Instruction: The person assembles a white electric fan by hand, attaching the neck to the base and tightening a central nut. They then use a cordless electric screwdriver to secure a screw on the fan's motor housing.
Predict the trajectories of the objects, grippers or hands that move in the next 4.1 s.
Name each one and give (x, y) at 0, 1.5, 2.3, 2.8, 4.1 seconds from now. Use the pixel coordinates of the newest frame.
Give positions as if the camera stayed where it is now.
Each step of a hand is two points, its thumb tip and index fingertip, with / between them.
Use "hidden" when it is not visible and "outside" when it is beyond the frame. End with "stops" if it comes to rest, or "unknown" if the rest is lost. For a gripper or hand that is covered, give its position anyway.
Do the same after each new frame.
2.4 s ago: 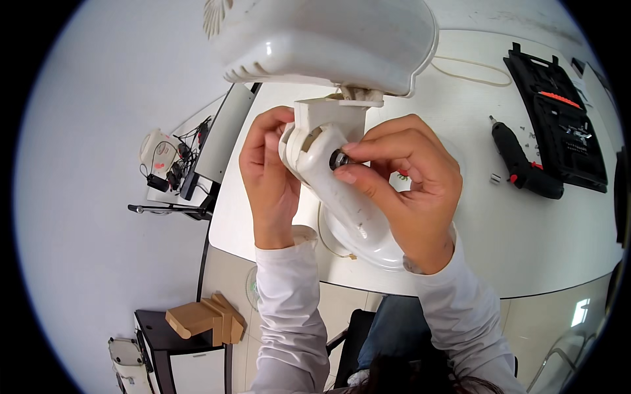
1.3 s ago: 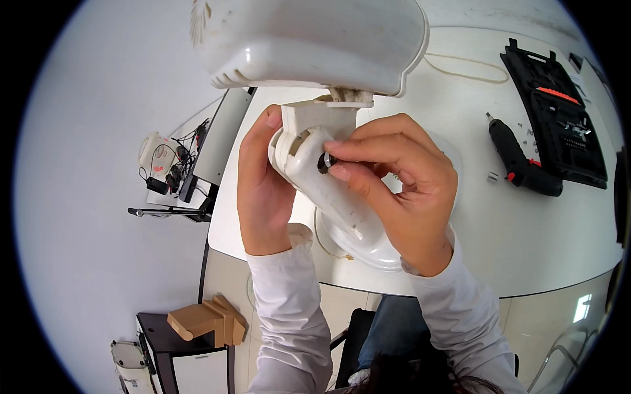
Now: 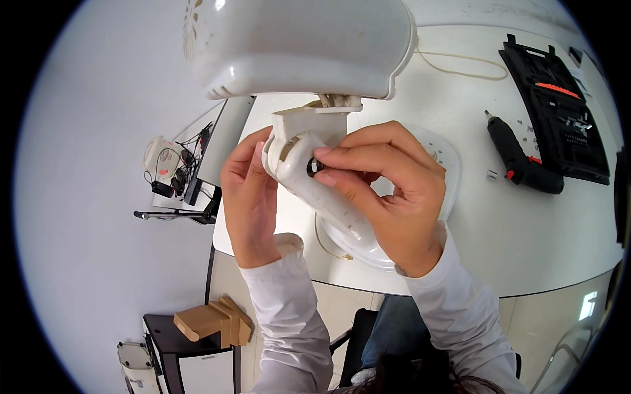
small metal nut: (315, 165) (319, 166) (360, 146) (384, 128) (394, 121)
white plastic wing knob bolt: hidden (267, 142) (278, 151) (290, 134) (286, 141)
left hand: (258, 155)/(276, 132) (250, 115)/(291, 132) (275, 150)/(281, 144) (287, 144)/(301, 152) (297, 159)/(287, 129)
right hand: (326, 177)/(326, 154) (328, 178)/(329, 156) (357, 161)/(358, 139) (390, 133)/(373, 127) (410, 120)/(394, 124)

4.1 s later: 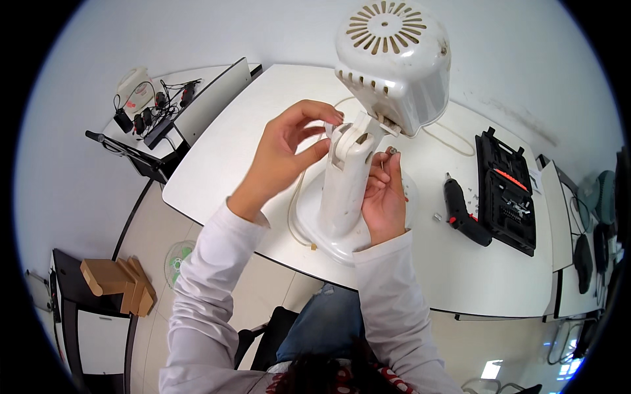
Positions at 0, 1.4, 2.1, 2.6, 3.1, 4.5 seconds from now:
white plastic wing knob bolt: (330, 127) (332, 133) (326, 137) (329, 136) (386, 151) (391, 152)
left hand: (330, 143)/(338, 120) (331, 113)/(350, 129) (316, 153)/(324, 128) (323, 181)/(302, 129) (362, 154)/(380, 144) (383, 184)/(382, 166)
right hand: (402, 155)/(391, 153) (391, 156)/(381, 153) (392, 156)/(382, 155) (371, 155)/(369, 149) (399, 173)/(402, 160) (411, 178)/(403, 166)

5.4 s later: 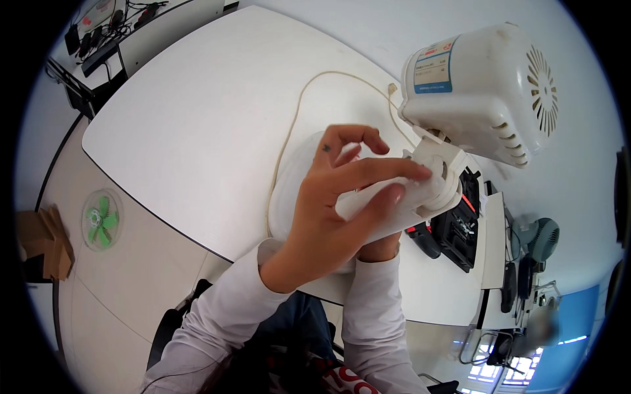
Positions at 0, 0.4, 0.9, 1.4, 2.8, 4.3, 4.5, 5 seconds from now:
white plastic wing knob bolt: (418, 164) (412, 160) (405, 159) (404, 161) (410, 159) (394, 164) (397, 160) (385, 157)
left hand: (390, 191)/(410, 174) (370, 189)/(387, 176) (383, 176)/(395, 155) (401, 159)/(402, 147) (392, 177)/(402, 146) (356, 192)/(392, 154) (355, 212)/(386, 170) (325, 204)/(374, 169)
right hand: (373, 182)/(376, 168) (375, 178)/(378, 164) (385, 173)/(385, 157) (368, 175)/(379, 160) (382, 173)/(377, 156) (390, 167)/(380, 146) (383, 171)/(377, 150) (394, 170)/(380, 149)

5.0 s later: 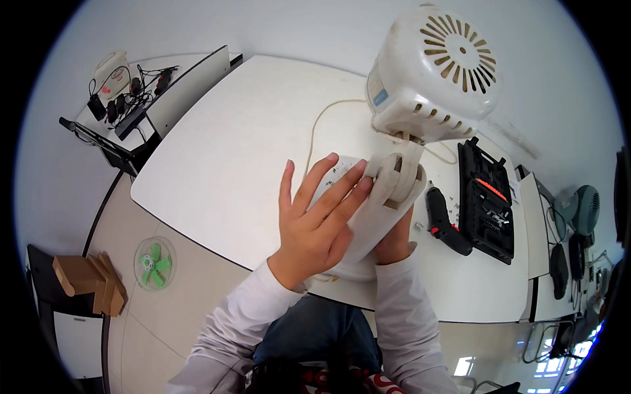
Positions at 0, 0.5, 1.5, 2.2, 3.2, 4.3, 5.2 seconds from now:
white plastic wing knob bolt: (373, 167) (374, 167) (371, 165) (374, 167) (366, 162) (359, 160) (368, 145)
left hand: (332, 217)/(363, 180) (363, 226)/(370, 174) (355, 239)/(355, 182) (349, 233)/(348, 171) (361, 247)/(341, 186) (356, 179)/(332, 128) (355, 244)/(322, 167)
right hand: (395, 178)/(381, 162) (387, 179)/(377, 164) (381, 178)/(372, 170) (382, 176)/(373, 169) (381, 174)/(369, 168) (376, 166)/(368, 164) (373, 165)/(359, 163)

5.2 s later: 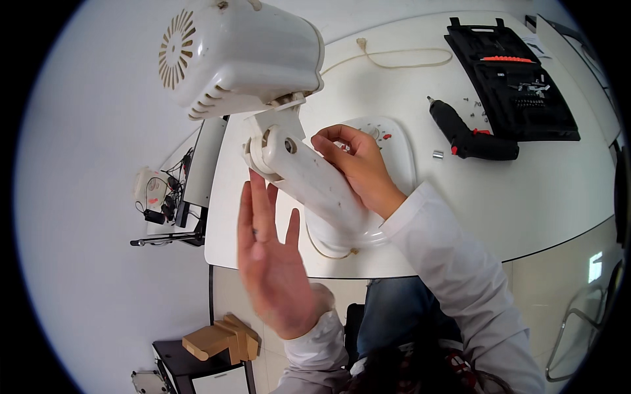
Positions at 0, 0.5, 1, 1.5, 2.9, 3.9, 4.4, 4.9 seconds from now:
small metal nut: hidden hidden hidden hidden hidden hidden (347, 130) (304, 150)
white plastic wing knob bolt: (246, 152) (242, 155) (243, 159) (237, 163) (245, 166) (265, 139) (269, 156) (253, 165)
left hand: (252, 247)/(245, 186) (171, 198)/(234, 174) (179, 142)/(238, 136) (233, 191)/(205, 151) (222, 155)/(261, 173) (268, 137)/(284, 162) (242, 158)/(263, 164) (241, 148)/(278, 182)
right hand: (316, 139)/(314, 143) (311, 140)/(312, 142) (310, 141)/(310, 145) (309, 143)/(309, 146) (317, 141)/(314, 144) (330, 134)/(317, 136) (346, 140)/(340, 120) (314, 159)/(302, 138)

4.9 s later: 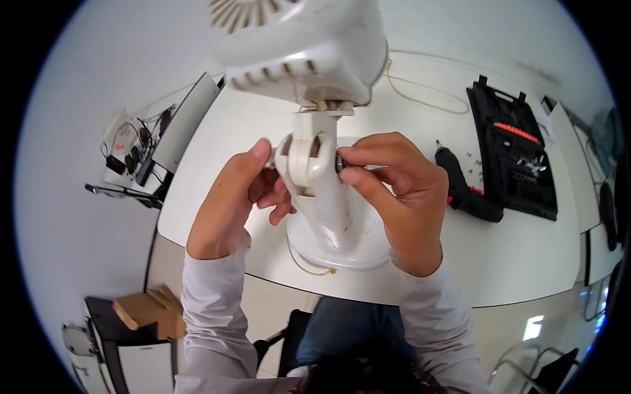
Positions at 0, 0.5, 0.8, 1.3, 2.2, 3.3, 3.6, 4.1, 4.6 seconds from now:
small metal nut: (339, 163) (324, 166) (325, 167) (320, 168) (324, 167) (303, 171) (299, 172) (300, 166) (308, 170)
white plastic wing knob bolt: (270, 157) (257, 149) (254, 150) (250, 149) (257, 148) (250, 147) (254, 151) (242, 163) (239, 163)
left hand: (265, 133)/(290, 184) (259, 165)/(279, 150) (258, 168)/(272, 148) (257, 173)/(265, 144) (265, 176)/(261, 150) (227, 137)/(241, 143) (238, 138)/(248, 146) (202, 143)/(246, 139) (265, 172)/(252, 133)
right hand: (345, 175)/(344, 151) (335, 185)/(341, 163) (334, 182)/(336, 160) (335, 177)/(327, 161) (334, 172)/(340, 156) (306, 222)/(321, 169) (293, 222)/(310, 169) (297, 223)/(311, 171) (302, 228)/(316, 173)

